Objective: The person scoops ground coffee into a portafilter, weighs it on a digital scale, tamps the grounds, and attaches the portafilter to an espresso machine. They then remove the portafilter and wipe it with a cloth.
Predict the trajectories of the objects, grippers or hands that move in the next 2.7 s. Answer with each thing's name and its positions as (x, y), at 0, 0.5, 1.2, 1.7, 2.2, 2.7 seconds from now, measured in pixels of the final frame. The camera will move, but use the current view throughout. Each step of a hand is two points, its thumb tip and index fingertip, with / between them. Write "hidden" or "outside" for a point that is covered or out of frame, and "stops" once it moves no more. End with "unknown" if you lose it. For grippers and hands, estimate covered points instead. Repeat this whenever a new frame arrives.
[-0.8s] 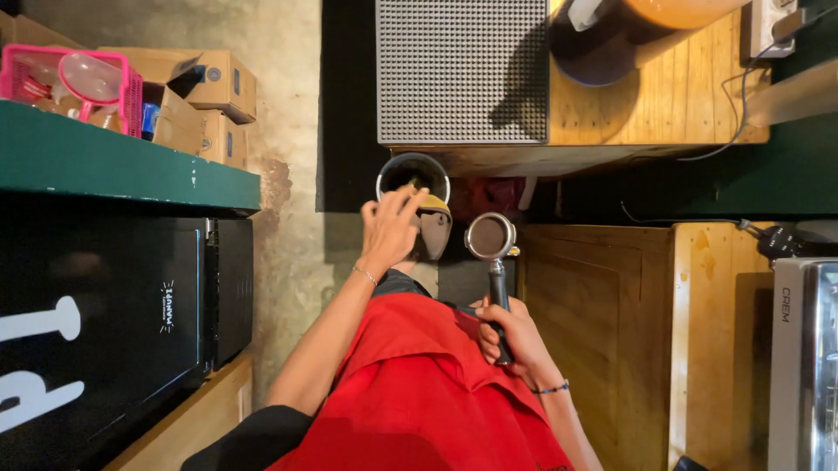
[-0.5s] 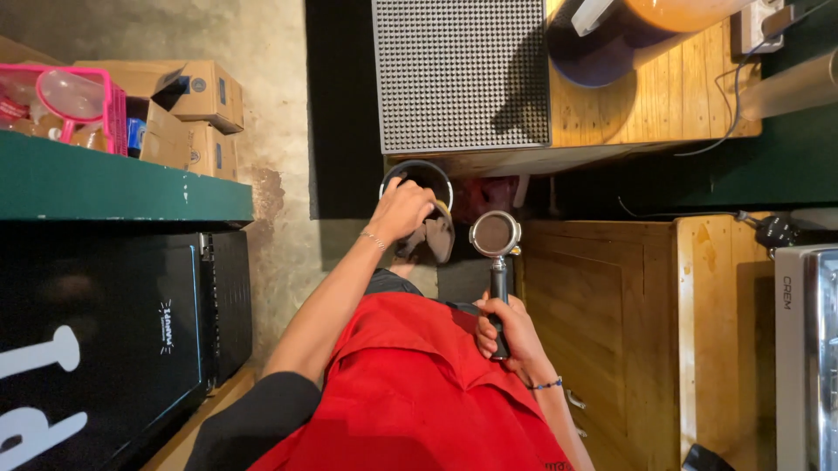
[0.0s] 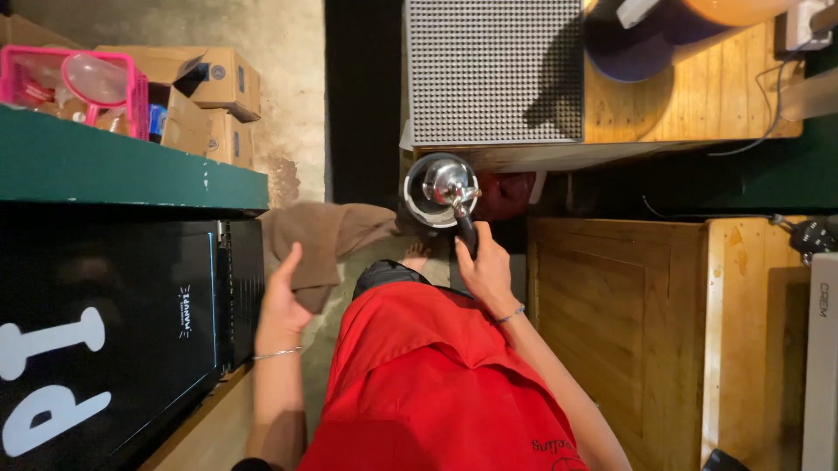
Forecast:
metal portafilter with black handle: (456, 200) (446, 210) (467, 224) (484, 234) (498, 263) (519, 256)
brown and yellow cloth: (318, 242) (302, 237) (346, 211) (456, 207) (451, 212) (447, 267)
left hand: (289, 243)/(313, 241) (291, 247)/(280, 260) (356, 241)/(349, 220) (450, 215)/(444, 165) (413, 231)/(456, 217) (450, 215)/(463, 184)
right hand: (459, 245)/(468, 239) (451, 246)/(462, 245) (465, 257)/(464, 266) (458, 273)/(458, 270) (494, 325)/(491, 327) (511, 322)/(507, 320)

